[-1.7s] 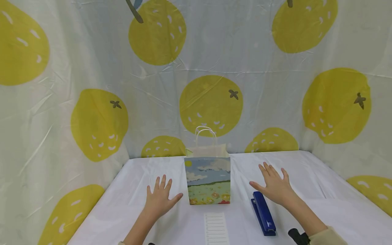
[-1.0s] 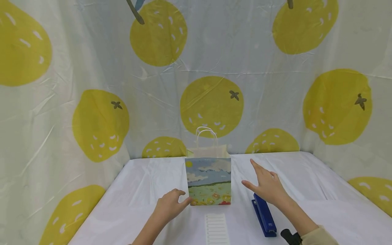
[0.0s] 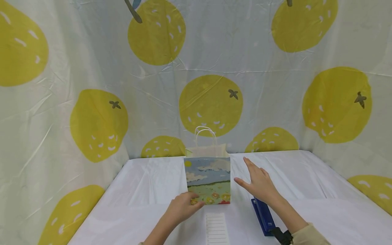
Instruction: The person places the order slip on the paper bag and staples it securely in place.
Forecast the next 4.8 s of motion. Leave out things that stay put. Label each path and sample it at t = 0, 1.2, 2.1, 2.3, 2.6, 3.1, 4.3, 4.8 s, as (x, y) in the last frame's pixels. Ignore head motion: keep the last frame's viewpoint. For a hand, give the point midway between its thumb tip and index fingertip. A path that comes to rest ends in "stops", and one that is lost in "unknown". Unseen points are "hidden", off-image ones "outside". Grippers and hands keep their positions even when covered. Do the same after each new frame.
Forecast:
white order slip: (217, 229) (217, 229) (217, 229) (217, 229) (217, 230) (216, 230) (217, 226) (219, 214)
left hand: (207, 202) (214, 211) (217, 221) (217, 222) (217, 222) (216, 224) (222, 212) (221, 197)
right hand: (244, 169) (238, 166) (234, 165) unknown

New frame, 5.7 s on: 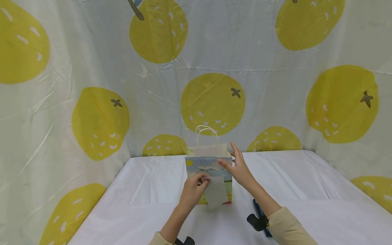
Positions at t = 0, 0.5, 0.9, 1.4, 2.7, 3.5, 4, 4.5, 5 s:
white order slip: (216, 191) (213, 184) (211, 180) (210, 178) stops
left hand: (215, 181) (212, 174) (210, 170) (212, 166) (209, 160) (208, 159) (206, 159) (206, 159) (202, 154)
right hand: (230, 151) (230, 150) (230, 150) (229, 150) (225, 152) (225, 157) stops

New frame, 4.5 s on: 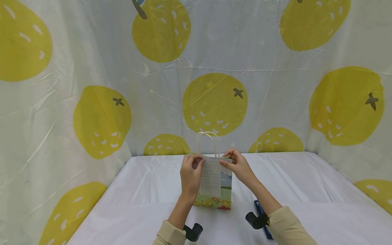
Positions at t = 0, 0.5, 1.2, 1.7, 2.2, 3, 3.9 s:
right hand: (226, 160) (228, 160) (228, 160) (227, 160) (230, 160) (227, 170) (229, 171)

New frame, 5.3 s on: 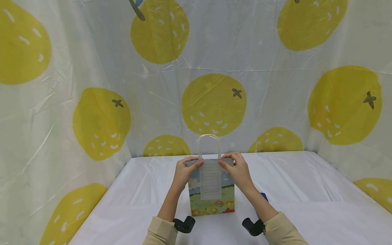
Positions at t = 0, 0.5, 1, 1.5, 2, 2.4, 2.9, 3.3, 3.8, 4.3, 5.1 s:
blue stapler: (265, 200) (265, 200) (265, 200) (265, 200) (265, 200) (265, 200) (271, 211) (270, 210) (269, 209) (265, 198) (254, 178)
right hand: (224, 161) (234, 160) (246, 170) (253, 182) (260, 192) (263, 196) (267, 207) unknown

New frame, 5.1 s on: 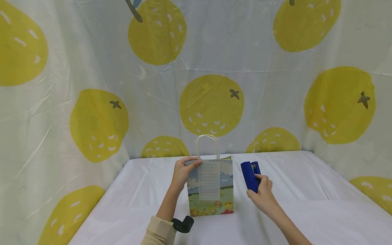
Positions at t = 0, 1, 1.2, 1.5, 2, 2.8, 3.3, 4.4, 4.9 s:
blue stapler: (252, 178) (245, 155) (242, 152) (239, 149) (237, 144) (232, 138) (224, 139) (215, 144) (211, 147)
right hand: (258, 184) (255, 153) (253, 148) (255, 144) (251, 140) (236, 135) (228, 137) (221, 141) (215, 143)

